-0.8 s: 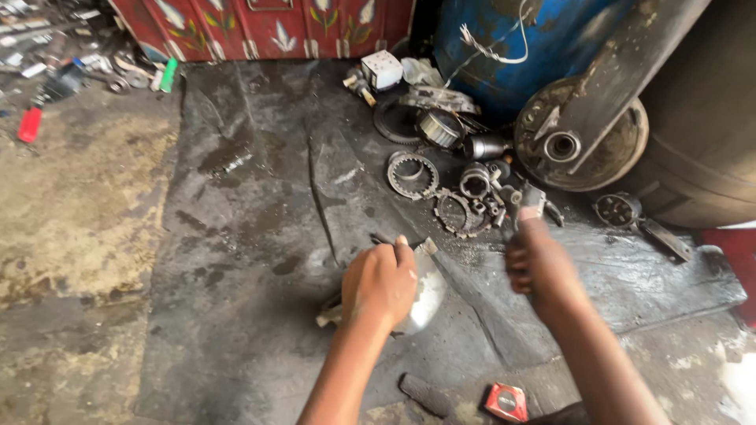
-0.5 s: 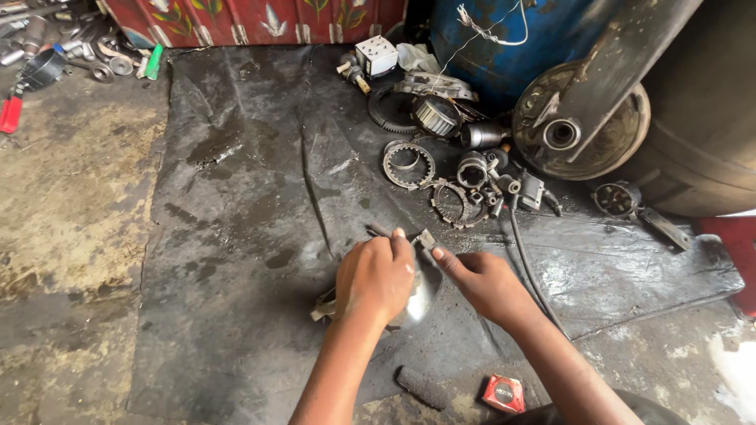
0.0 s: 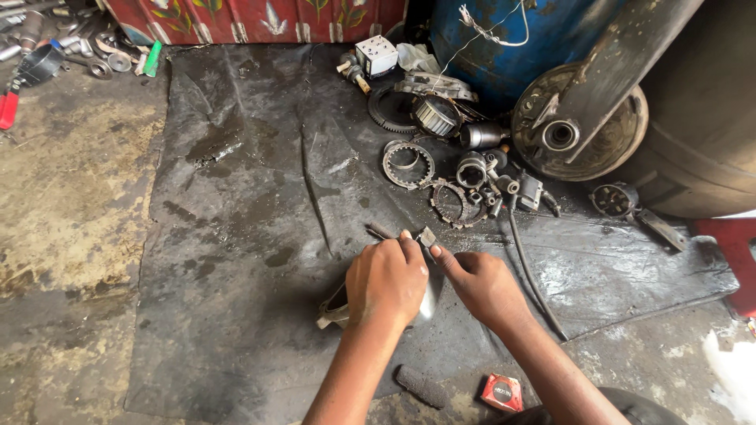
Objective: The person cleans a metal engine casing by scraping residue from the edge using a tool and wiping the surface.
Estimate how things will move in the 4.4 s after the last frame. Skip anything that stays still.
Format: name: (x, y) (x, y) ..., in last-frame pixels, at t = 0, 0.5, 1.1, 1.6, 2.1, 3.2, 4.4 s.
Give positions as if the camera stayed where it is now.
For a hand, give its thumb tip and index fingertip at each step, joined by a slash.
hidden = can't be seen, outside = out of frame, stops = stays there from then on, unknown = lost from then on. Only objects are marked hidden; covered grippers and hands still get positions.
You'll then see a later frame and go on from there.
left hand: (407, 233)/(407, 269) (424, 242)/(421, 280) (412, 242)/(408, 273) (409, 235)/(405, 268) (408, 233)/(406, 270) (386, 238)/(387, 265) (399, 251)/(396, 262)
right hand: (436, 250)/(458, 280) (441, 261)/(441, 279) (457, 243)/(464, 282) (436, 254)/(461, 283) (466, 235)/(485, 262) (446, 251)/(477, 276) (539, 195)/(552, 245)

